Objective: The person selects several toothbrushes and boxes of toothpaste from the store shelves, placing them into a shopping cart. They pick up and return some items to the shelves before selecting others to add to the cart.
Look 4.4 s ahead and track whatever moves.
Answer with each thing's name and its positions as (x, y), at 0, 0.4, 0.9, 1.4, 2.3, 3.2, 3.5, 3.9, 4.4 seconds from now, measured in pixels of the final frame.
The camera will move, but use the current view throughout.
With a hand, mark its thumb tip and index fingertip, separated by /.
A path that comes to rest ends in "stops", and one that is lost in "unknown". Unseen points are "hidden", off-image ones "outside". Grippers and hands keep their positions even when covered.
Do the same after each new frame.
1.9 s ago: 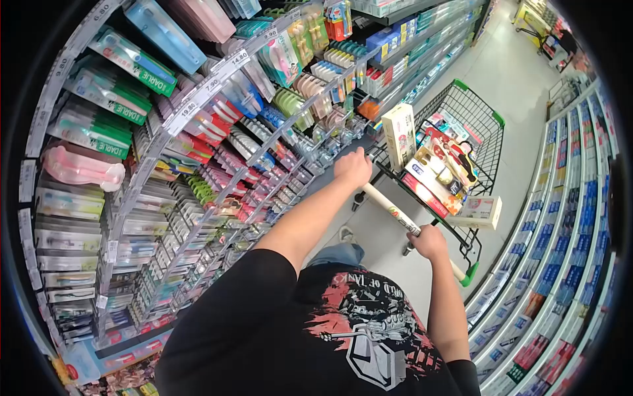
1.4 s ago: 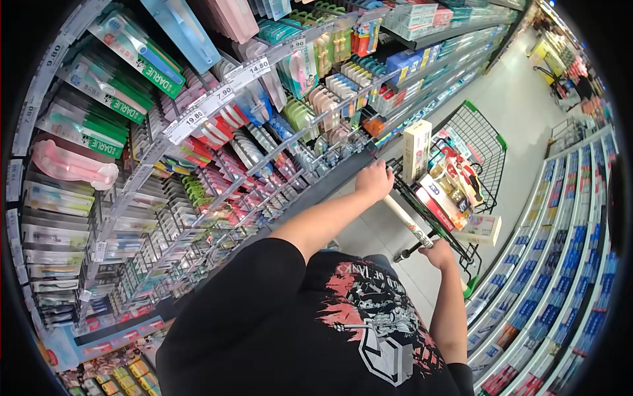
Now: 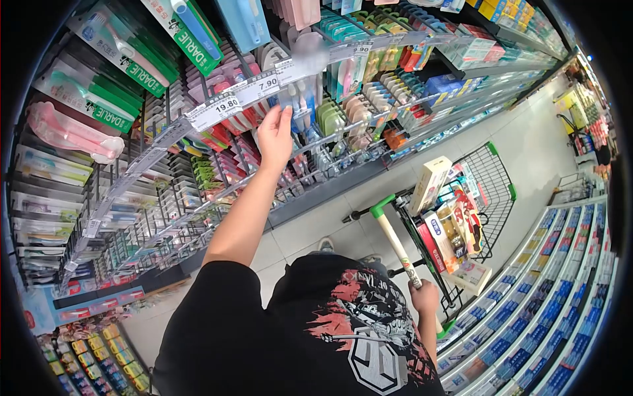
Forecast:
shopping cart with green trim: (445, 230) (449, 227) (458, 235) (463, 247) (446, 247) (452, 240) (451, 239) (458, 232) (467, 223)
blue and white toothbrush pack: (300, 104) (323, 140) (406, 228) (438, 259) (425, 256) (519, 210) stops
left hand: (288, 111)/(289, 109) (313, 150)/(315, 156) (394, 223)/(398, 222) (416, 250)/(415, 254) (396, 240)/(382, 238) (397, 247)/(381, 242) (390, 245)/(370, 237) (404, 241)/(382, 235) (430, 238)/(410, 232)
right hand: (410, 283)/(417, 289) (408, 284)/(413, 287) (403, 290)/(411, 280) (432, 284)/(432, 278) (434, 269)/(434, 266) (416, 308)/(422, 306) (410, 327)/(413, 327) (420, 321)/(424, 322) (460, 294)/(458, 304)

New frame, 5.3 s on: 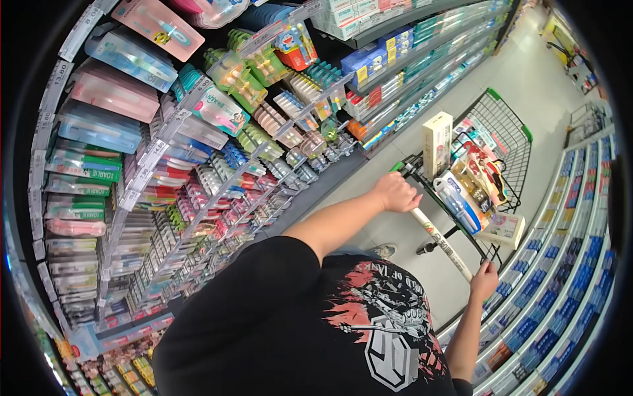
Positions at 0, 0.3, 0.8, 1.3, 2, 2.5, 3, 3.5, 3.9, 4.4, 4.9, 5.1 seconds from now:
shopping cart with green trim: (469, 176) (480, 169) (486, 163) (485, 161) (486, 158) (486, 161) (481, 164) (473, 165) stops
left hand: (417, 198)/(401, 199) (434, 184)/(419, 186) (437, 167)/(421, 168) (438, 163)/(421, 165) (440, 160)/(424, 164) (438, 164)/(423, 168) (432, 174)/(424, 174) (317, 67)/(294, 67) (303, 52)/(283, 54) (284, 65)/(273, 68) (271, 96)/(237, 107) (258, 92)/(243, 99)
right hand: (488, 258)/(484, 269) (495, 243)/(494, 257) (470, 244)/(480, 246) (477, 239)/(480, 240) (481, 234)/(484, 236) (479, 237)/(483, 238) (475, 247)/(479, 248) (466, 255)/(471, 256) (461, 261)/(467, 263) stops

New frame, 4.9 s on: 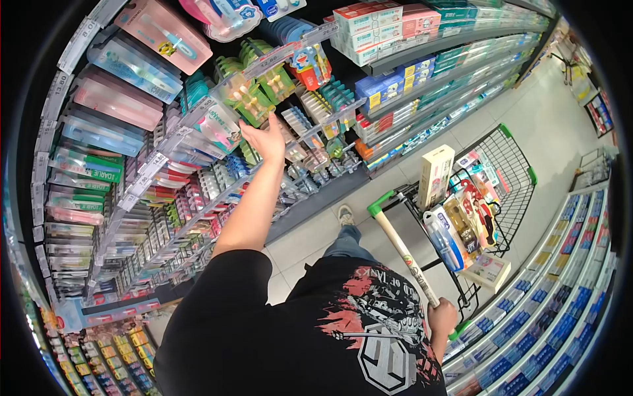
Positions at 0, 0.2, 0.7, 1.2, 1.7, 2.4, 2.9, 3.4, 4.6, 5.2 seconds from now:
shopping cart with green trim: (462, 213) (461, 213) (460, 217) (467, 222) (466, 226) (473, 238) (456, 234) (452, 232) stops
green cartoon children's toothbrush pack: (247, 99) (248, 96) (260, 108) (264, 115) (347, 173) (449, 238) (451, 247) (432, 246) (424, 247) (425, 248)
left hand: (272, 115)/(239, 122) (260, 110)/(246, 113) (258, 123)/(258, 119) (265, 131)/(267, 128) (341, 183)/(342, 182) (433, 245)/(438, 242) (394, 247)/(378, 248) (389, 249)/(373, 248) stops
right hand: (432, 305)/(438, 307) (432, 305)/(437, 307) (427, 307)/(433, 307) (426, 306)/(430, 308) (424, 308)/(428, 311) (435, 278)/(437, 269) (464, 273)/(466, 269) (448, 266)/(449, 264) stops

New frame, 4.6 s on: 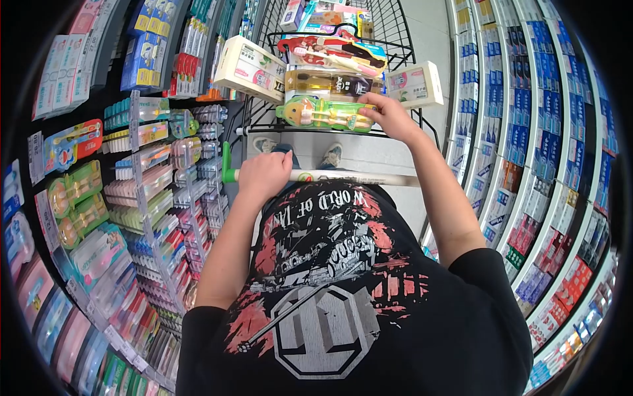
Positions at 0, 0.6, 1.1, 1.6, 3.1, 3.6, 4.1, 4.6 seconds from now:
shopping cart with green trim: (331, 71) (332, 69) (321, 63) (332, 54) outside outside stops
green cartoon children's toothbrush pack: (326, 114) (326, 115) outside stops
left hand: (289, 154)/(280, 168) (290, 155)/(281, 168) (291, 156)/(283, 163) (241, 133)/(227, 136) (257, 10)/(242, 17) outside unknown
right hand: (361, 112)/(362, 108) (366, 112)/(367, 105) (383, 116)/(388, 112) (392, 186)/(396, 179) (372, 53)/(381, 48) (370, 28)/(380, 25) stops

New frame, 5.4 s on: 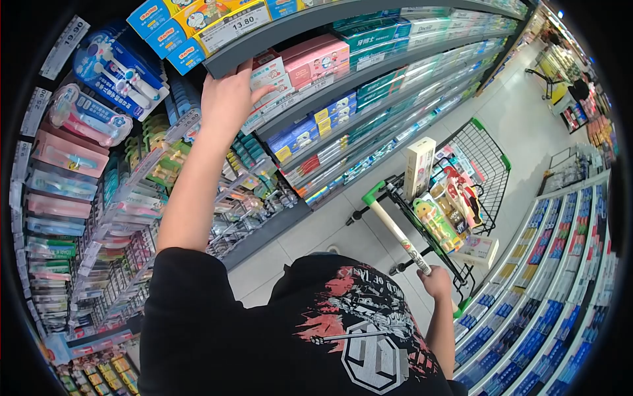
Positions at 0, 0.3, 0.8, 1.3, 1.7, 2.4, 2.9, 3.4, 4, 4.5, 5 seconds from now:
shopping cart with green trim: (447, 201) (447, 200) (446, 199) (446, 200) (446, 201) (446, 201) (446, 202) (451, 205) (460, 212) (460, 212) (461, 201)
white and red toothpaste box: (256, 78) (256, 78) (255, 78) (255, 79) (255, 80) (255, 80) (276, 91) (353, 205) (405, 279) (437, 283) (466, 272)
left hand: (270, 86)/(249, 53) (266, 80)/(247, 55) (271, 87)/(256, 54) (265, 89)/(252, 58) (264, 90)/(252, 60) (263, 90)/(254, 60) (280, 101)/(279, 70) (351, 224)/(365, 195) (409, 283)/(415, 269) (424, 210)/(419, 196) (386, 176)/(373, 186)

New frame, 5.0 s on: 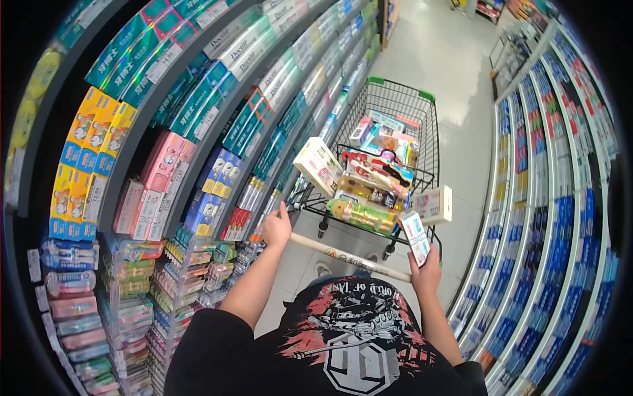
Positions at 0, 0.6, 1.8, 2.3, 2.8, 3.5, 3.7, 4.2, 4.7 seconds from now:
shopping cart with green trim: (376, 173) (379, 159) (395, 109) (398, 103) (401, 106) (401, 106) (401, 106) (397, 113) (390, 110)
white and red toothpaste box: (415, 239) (421, 212) (443, 153) (432, 126) (385, 106) (390, 123) (388, 132) (207, 179) (135, 207)
left hand: (282, 203)/(282, 214) (292, 183)/(290, 195) (322, 128)/(320, 144) (330, 118)/(324, 127) (362, 97)/(357, 86) (372, 130)/(364, 117) (379, 145)/(372, 136) (208, 200)/(190, 194) (138, 225)/(123, 222)
right hand: (411, 255)/(428, 244) (420, 230)/(434, 218) (438, 168)/(451, 163) (431, 143)/(444, 132) (397, 129)/(402, 103) (408, 129)/(406, 106) (407, 133)/(399, 110) (389, 167)/(393, 154) (384, 162)/(393, 160)

